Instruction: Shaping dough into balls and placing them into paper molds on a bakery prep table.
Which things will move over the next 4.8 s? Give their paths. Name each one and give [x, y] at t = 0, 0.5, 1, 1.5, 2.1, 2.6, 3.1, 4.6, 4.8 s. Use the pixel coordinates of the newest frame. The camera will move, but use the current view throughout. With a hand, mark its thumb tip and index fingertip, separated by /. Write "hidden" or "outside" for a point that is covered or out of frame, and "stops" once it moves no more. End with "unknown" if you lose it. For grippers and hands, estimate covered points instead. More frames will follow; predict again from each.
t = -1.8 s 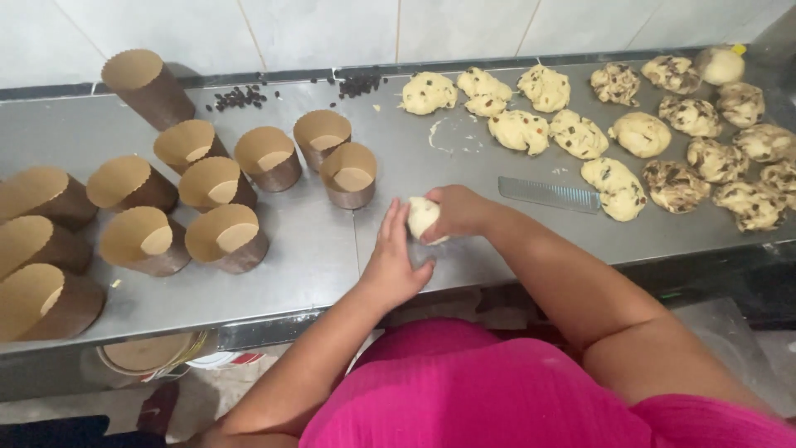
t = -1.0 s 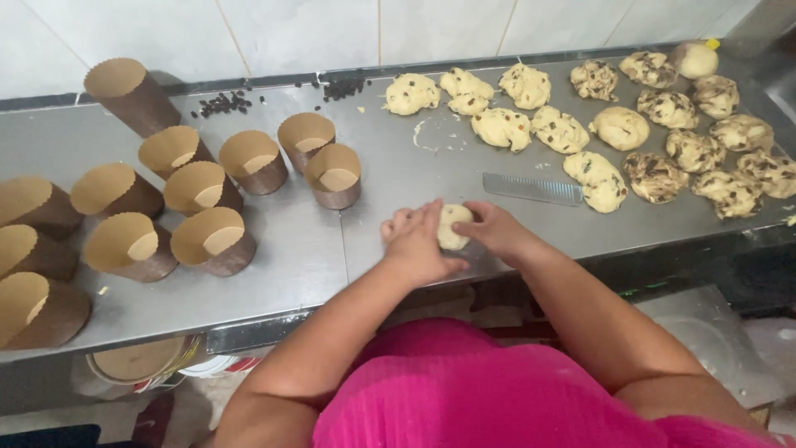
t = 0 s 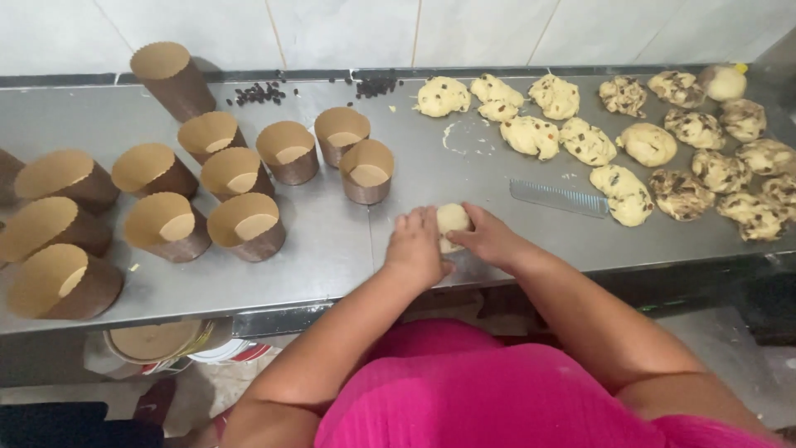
fruit-studded dough ball: [451, 227] [431, 258] [361, 169] [351, 217] [340, 226] hidden hidden hidden hidden
brown paper mold: [367, 172] [366, 169] [361, 211] [353, 231] [346, 230] [337, 224] [86, 317] hidden hidden
fruit-studded dough ball: [442, 96] [442, 96] [442, 96] [442, 96] [442, 96] [442, 96] [442, 96] [436, 100] [426, 132]
left hand: [454, 272]/[429, 208] [405, 232]/[390, 189] [350, 234]/[348, 235] [345, 247]/[341, 248] [343, 258]/[338, 254] [344, 256]/[339, 250] [77, 337]/[64, 325] [199, 308]/[196, 308] [293, 274]/[289, 269]
right hand: [441, 233]/[458, 206] [427, 273]/[419, 236] [359, 198]/[362, 147] [355, 243]/[347, 207] [347, 219]/[348, 216] [346, 241]/[348, 238] [487, 221]/[478, 217] [418, 101]/[427, 91] [419, 149]/[423, 136]

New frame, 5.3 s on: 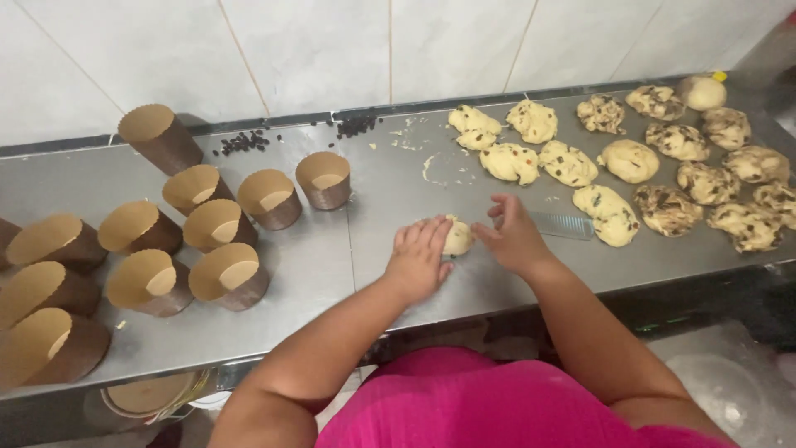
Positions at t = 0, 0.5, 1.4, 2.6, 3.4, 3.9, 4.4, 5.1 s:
fruit-studded dough ball: [454, 236] [424, 235] [467, 210] [439, 239] [436, 241] [433, 240] [394, 233] [461, 226]
clear blue plastic dough scraper: [557, 224] [557, 224] [557, 224] [557, 224] [534, 222] [479, 243] [356, 212] [494, 213]
left hand: [449, 265]/[449, 222] [422, 265]/[397, 224] [489, 218]/[459, 203] [453, 251]/[432, 216] [439, 237]/[409, 212] [406, 228]/[400, 217] [381, 262]/[361, 234] [481, 243]/[470, 196]
right hand: [474, 229]/[495, 202] [418, 212]/[434, 197] [494, 254]/[510, 228] [440, 259]/[447, 234] [540, 238]/[545, 213] [482, 245]/[497, 209] [413, 219]/[383, 201] [507, 239]/[503, 208]

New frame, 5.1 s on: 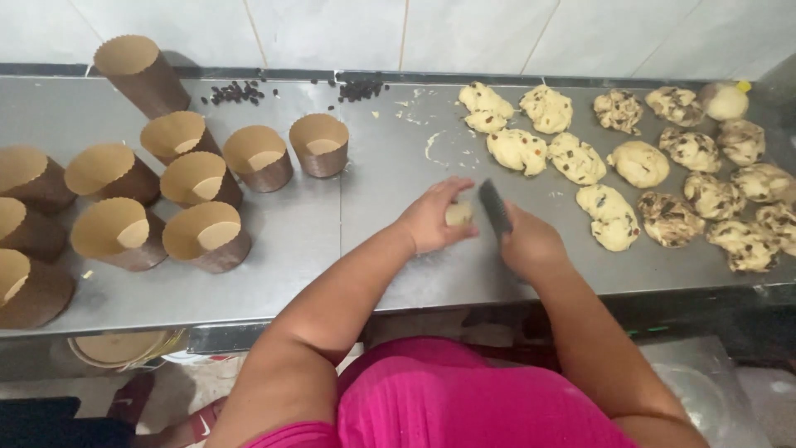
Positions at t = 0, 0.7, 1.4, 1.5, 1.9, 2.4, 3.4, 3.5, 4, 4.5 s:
fruit-studded dough ball: [458, 215] [400, 248] [414, 228] [411, 235] [450, 285] [438, 211] [429, 282] [456, 260] [516, 270] [448, 285]
clear blue plastic dough scraper: [495, 209] [416, 243] [494, 198] stops
left hand: [476, 235]/[471, 185] [409, 276]/[401, 217] [378, 240]/[366, 220] [382, 261]/[373, 240] [398, 276]/[392, 257] [446, 247]/[424, 185] [434, 323]/[420, 259] [458, 322]/[442, 255] [538, 303]/[549, 233] [404, 325]/[376, 268]
right hand: [503, 235]/[503, 202] [415, 241]/[401, 217] [393, 203]/[397, 185] [376, 227]/[384, 215] [444, 315]/[439, 276] [450, 170]/[443, 185] [413, 302]/[425, 274] [435, 264]/[452, 247] [522, 238]/[525, 226] [438, 317]/[453, 274]

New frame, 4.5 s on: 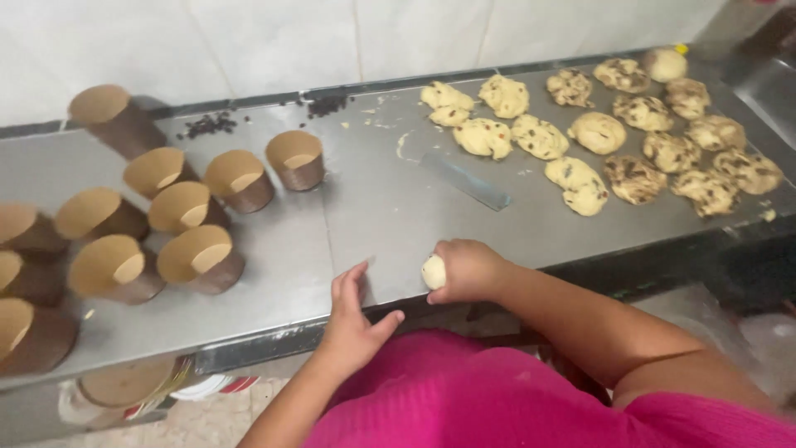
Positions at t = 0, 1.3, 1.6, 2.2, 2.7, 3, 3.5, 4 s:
fruit-studded dough ball: [435, 271] [282, 222] [214, 280] [251, 304] [238, 307] [252, 293] [254, 301] [156, 345]
brown paper mold: [201, 259] [210, 270] [229, 304] [237, 314] [235, 305] [222, 307] [233, 302] [145, 352]
left hand: [398, 314]/[364, 265] [223, 290]/[220, 288] [228, 319]/[224, 318] [228, 329]/[225, 326] [227, 321]/[228, 325] [229, 322]/[229, 324] [265, 328]/[197, 275] [223, 352]/[148, 304]
right hand: [431, 303]/[439, 262] [277, 236]/[275, 193] [226, 302]/[194, 267] [271, 309]/[246, 303] [238, 304]/[232, 298] [252, 284]/[252, 271] [231, 305]/[252, 306] [148, 386]/[155, 383]

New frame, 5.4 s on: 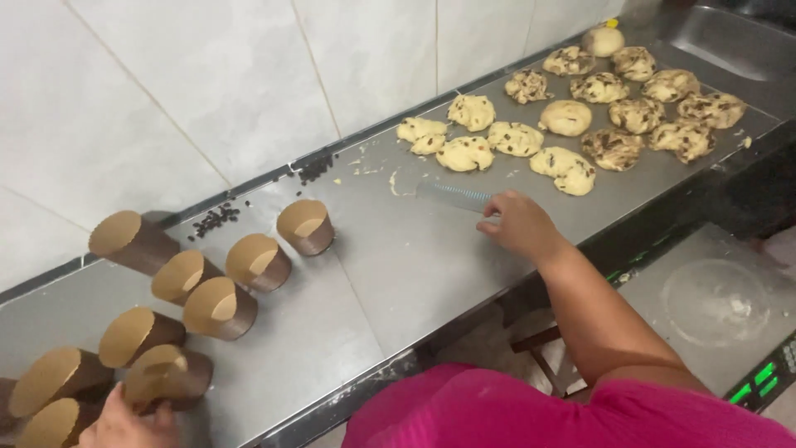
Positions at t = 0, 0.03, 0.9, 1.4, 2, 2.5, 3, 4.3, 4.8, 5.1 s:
brown paper mold: [169, 376] [162, 378] [323, 280] stops
fruit-studded dough ball: [465, 153] [465, 153] [467, 158] [438, 206] [411, 214] [448, 202] [429, 232] [435, 220] [406, 240] [433, 270]
left hand: [166, 407]/[120, 386] [166, 407]/[126, 387] [392, 327]/[374, 312] [459, 226]/[408, 198] [419, 188]/[405, 204] [435, 202]/[406, 184] [400, 214]/[401, 224] [434, 231]/[426, 230] [431, 291]/[408, 251] [453, 305]/[414, 255]
right hand: [480, 224]/[489, 219] [485, 221]/[494, 217] [449, 163]/[455, 138] [420, 192]/[421, 202] [444, 201]/[436, 207] [442, 173]/[440, 186] [451, 202]/[451, 183] [435, 226]/[435, 187] [393, 227]/[396, 219] [416, 256]/[427, 264]

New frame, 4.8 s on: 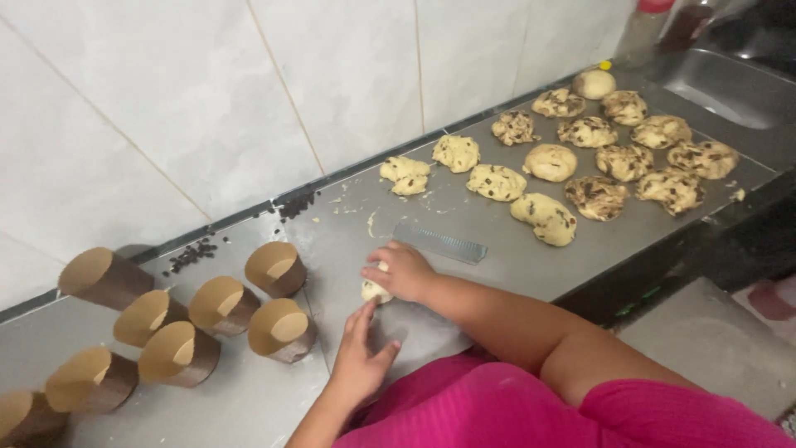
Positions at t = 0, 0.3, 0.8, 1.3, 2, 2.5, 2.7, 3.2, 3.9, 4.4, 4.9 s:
fruit-studded dough ball: [377, 285] [401, 320] [423, 282] [375, 287] [384, 282] [418, 264] [435, 282] [390, 327] [402, 280] [402, 319] [382, 299]
left hand: [395, 344]/[374, 300] [420, 359]/[383, 304] [433, 293]/[395, 252] [397, 357]/[359, 326] [388, 298]/[362, 273] [437, 278]/[411, 244] [452, 303]/[423, 254] [384, 354]/[367, 330] [418, 295]/[384, 255] [405, 352]/[368, 308] [393, 335]/[350, 299]
right hand: [363, 272]/[369, 262] [381, 306]/[396, 313] [423, 312]/[444, 270] [360, 307]/[368, 271] [369, 275]/[372, 265] [454, 259]/[462, 246] [434, 270]/[446, 255] [392, 348]/[383, 320] [427, 247]/[426, 231] [388, 337]/[390, 307] [358, 284]/[372, 266]

